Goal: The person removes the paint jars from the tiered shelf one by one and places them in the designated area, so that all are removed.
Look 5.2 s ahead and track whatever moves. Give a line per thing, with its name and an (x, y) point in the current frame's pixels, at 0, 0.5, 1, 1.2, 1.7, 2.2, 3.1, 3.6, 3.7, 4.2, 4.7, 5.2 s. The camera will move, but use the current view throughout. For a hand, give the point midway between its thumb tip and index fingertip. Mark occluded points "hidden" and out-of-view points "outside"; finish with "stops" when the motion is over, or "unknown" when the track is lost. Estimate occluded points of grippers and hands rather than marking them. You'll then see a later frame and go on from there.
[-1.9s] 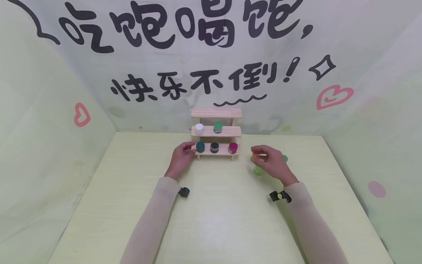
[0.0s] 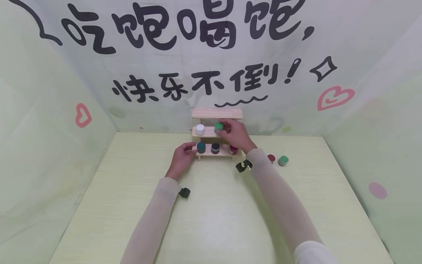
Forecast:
green paint jar: (219, 128) (220, 130) (225, 134) (227, 136) (234, 142) (242, 147) (262, 158) (273, 165) (274, 166) (274, 171) stops
right hand: (218, 126) (220, 128) (224, 133) (227, 134) (234, 140) (243, 146) (262, 157) (274, 164) (275, 166) (276, 170) (277, 169) (276, 163)

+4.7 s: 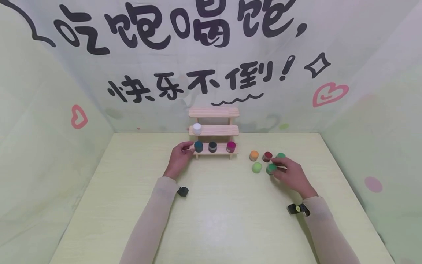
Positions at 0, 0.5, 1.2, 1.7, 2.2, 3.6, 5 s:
white paint jar: (197, 128) (197, 128) (197, 128) (197, 128) (197, 128) (197, 129) (213, 134)
right hand: (274, 166) (273, 160) (257, 149) (243, 143) (228, 139) (195, 128) (213, 133)

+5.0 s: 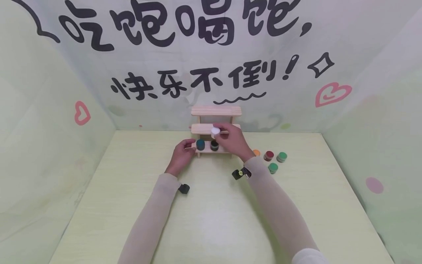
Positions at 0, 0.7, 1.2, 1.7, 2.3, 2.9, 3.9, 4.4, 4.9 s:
white paint jar: (215, 133) (230, 140) (243, 145) (255, 152) (270, 158) (284, 163) (286, 167) stops
right hand: (215, 131) (230, 139) (244, 144) (256, 151) (272, 157) (285, 162) (291, 163) (288, 156) (273, 150)

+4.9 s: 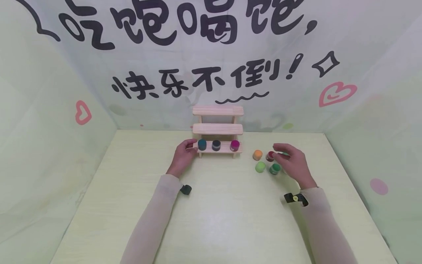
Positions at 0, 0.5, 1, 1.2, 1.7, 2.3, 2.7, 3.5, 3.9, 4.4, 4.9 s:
magenta paint jar: (235, 145) (235, 145) (235, 145) (235, 145) (236, 145) (239, 148) (242, 151) (250, 161) (257, 169) (265, 176) (264, 180)
right hand: (276, 150) (260, 145) (245, 142) (241, 143) (235, 144) (239, 147) (242, 150) (251, 161) (257, 169) (265, 177) (265, 181)

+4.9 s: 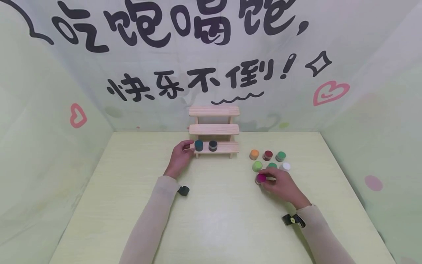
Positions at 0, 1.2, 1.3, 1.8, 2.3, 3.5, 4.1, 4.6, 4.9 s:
black paint jar: (213, 146) (213, 146) (213, 146) (213, 146) (213, 146) (213, 145) (218, 147) (222, 150) (227, 152)
right hand: (261, 180) (255, 163) (253, 162) (242, 153) (230, 147) (213, 145) (218, 146) (223, 149) (228, 151)

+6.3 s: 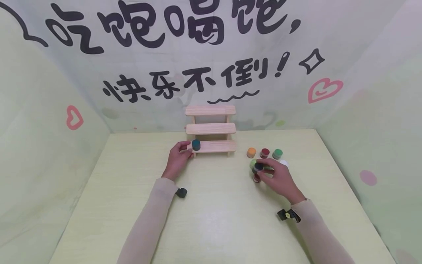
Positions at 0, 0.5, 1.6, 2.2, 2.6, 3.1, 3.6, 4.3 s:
black paint jar: (258, 168) (270, 174) (273, 178) stops
right hand: (259, 168) (271, 174) (276, 173) (265, 163) (254, 158) (235, 149) (216, 145) (199, 143)

